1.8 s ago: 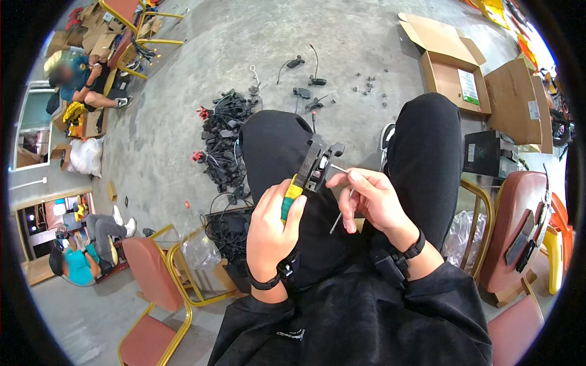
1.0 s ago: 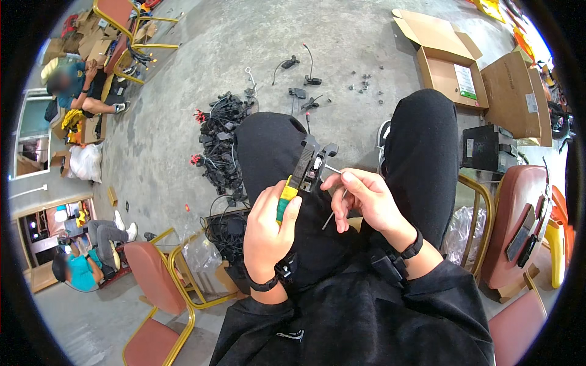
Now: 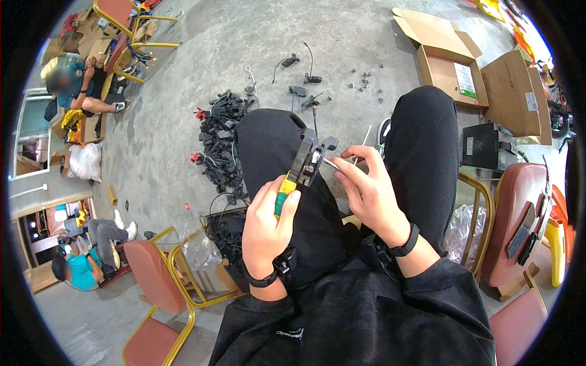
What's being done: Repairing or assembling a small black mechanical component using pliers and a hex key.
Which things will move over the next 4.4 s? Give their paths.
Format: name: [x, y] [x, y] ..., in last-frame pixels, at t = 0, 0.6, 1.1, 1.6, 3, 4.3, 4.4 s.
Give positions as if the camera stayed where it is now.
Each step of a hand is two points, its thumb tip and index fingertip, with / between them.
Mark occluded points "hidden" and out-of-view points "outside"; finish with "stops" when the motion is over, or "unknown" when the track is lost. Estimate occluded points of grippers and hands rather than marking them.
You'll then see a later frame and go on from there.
silver hex key: [356, 159] [358, 161] [347, 171] [348, 172] [360, 160] [352, 172] [352, 172]
right hand: [341, 178]/[333, 161] [348, 176]/[336, 159] [339, 172]/[328, 173] [342, 171]/[328, 175] [344, 176]/[338, 158] [349, 165]/[333, 171] [346, 167]/[332, 170]

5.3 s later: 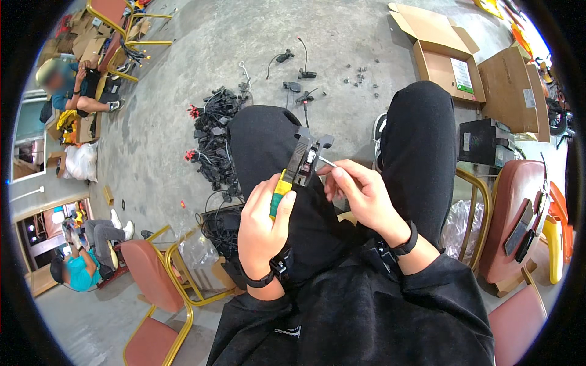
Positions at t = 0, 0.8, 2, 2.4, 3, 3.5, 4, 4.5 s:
silver hex key: [342, 170] [342, 171] [356, 157] [355, 156] [357, 158] [335, 185] [342, 168] [338, 168]
right hand: [334, 170]/[319, 174] [333, 173]/[322, 171] [334, 177]/[330, 155] [342, 173]/[329, 155] [341, 173]/[333, 156] [338, 168]/[324, 174] [338, 169]/[328, 171] [339, 170]/[332, 157]

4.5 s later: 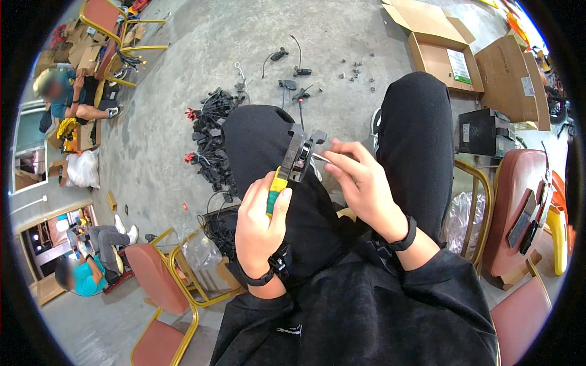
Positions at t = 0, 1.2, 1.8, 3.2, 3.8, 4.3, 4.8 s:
pliers with green and yellow handles: [282, 175] [281, 177] [276, 176] [274, 44] [294, 93] [319, 88] [408, 200]
silver hex key: [331, 164] [332, 187] [336, 179] [429, 181] [429, 178] [428, 176] [451, 231]
black brake caliper with cable: [304, 155] [301, 161] [296, 161] [284, 66] stops
black brake caliper with cable: hidden hidden hidden hidden [395, 185] [423, 166] [431, 219]
left hand: [287, 190]/[276, 177] [283, 188]/[276, 175] [282, 192]/[271, 176] [277, 53]/[276, 54] [301, 103]/[302, 99] [333, 105]/[326, 83] [433, 236]/[426, 197]
right hand: [333, 166]/[325, 153] [333, 164]/[321, 181] [335, 165]/[323, 173] [433, 178]/[425, 177] [400, 185]/[405, 188] [422, 175]/[420, 184] [442, 245]/[447, 243]

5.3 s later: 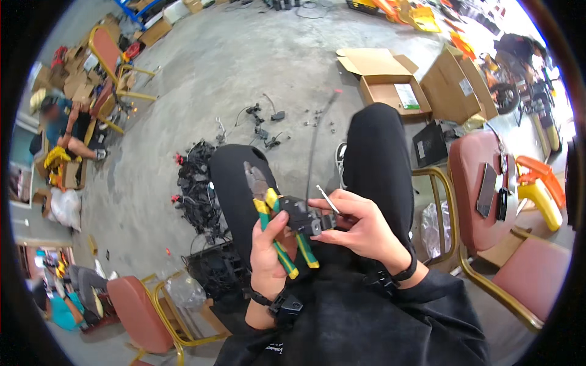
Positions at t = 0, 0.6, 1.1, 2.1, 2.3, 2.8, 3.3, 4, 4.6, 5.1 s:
pliers with green and yellow handles: [269, 206] [239, 191] [267, 193] [272, 201] [270, 201] [270, 205] [267, 200] [264, 182] stops
silver hex key: [331, 203] [301, 143] [303, 148] [299, 157] [297, 158] [292, 161] [292, 160] [304, 173] [308, 178] [297, 167]
black brake caliper with cable: [305, 218] [283, 160] [292, 174] [292, 185] [290, 184] [288, 187] [283, 183] [281, 166] stops
left hand: [282, 214]/[285, 199] [251, 194]/[248, 182] [272, 203]/[259, 193] [269, 212]/[260, 202] [268, 211]/[260, 201] [270, 214]/[260, 203] [271, 211]/[261, 195] [268, 190]/[257, 181] stops
right hand: [316, 238]/[310, 202] [290, 153]/[290, 146] [296, 170]/[298, 161] [298, 187]/[290, 172] [296, 186]/[290, 173] [295, 184]/[284, 175] [288, 178]/[278, 176] [298, 154]/[305, 175] [298, 155]/[311, 172] [289, 166]/[298, 172]

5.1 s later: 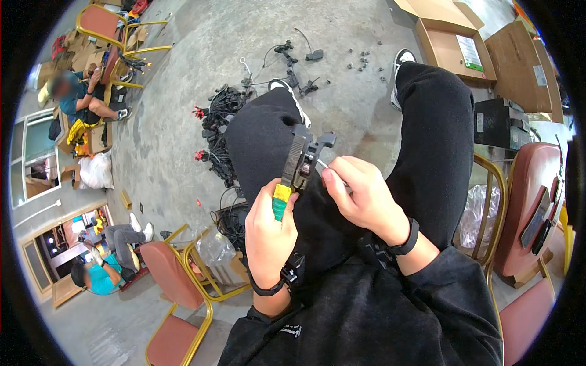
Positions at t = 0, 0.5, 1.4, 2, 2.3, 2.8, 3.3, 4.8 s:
silver hex key: [334, 174] [349, 193] [348, 193] [345, 191] [355, 194] [335, 168] [333, 167] [341, 183]
right hand: [324, 175]/[336, 178] [341, 154]/[347, 184] [336, 160]/[334, 186] [340, 157]/[336, 185] [343, 156]/[340, 179] [333, 168]/[331, 179] [335, 160]/[333, 184] [335, 159]/[331, 189]

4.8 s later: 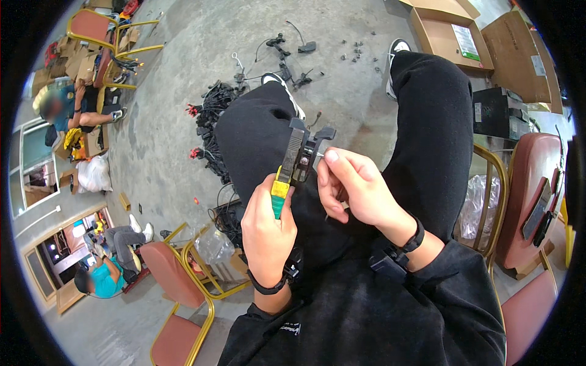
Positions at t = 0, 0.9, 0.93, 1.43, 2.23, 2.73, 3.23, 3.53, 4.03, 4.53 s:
silver hex key: [334, 178] [322, 160] [324, 159] [335, 184] [325, 161] [324, 161] [343, 189] [323, 160] [342, 191] [325, 159]
right hand: [327, 153]/[324, 184] [327, 160]/[319, 177] [326, 161]/[321, 172] [331, 150]/[320, 178] [328, 159]/[318, 176] [326, 156]/[323, 161] [335, 149]/[326, 177] [322, 163]/[325, 161] [333, 150]/[324, 176] [325, 160]/[317, 174]

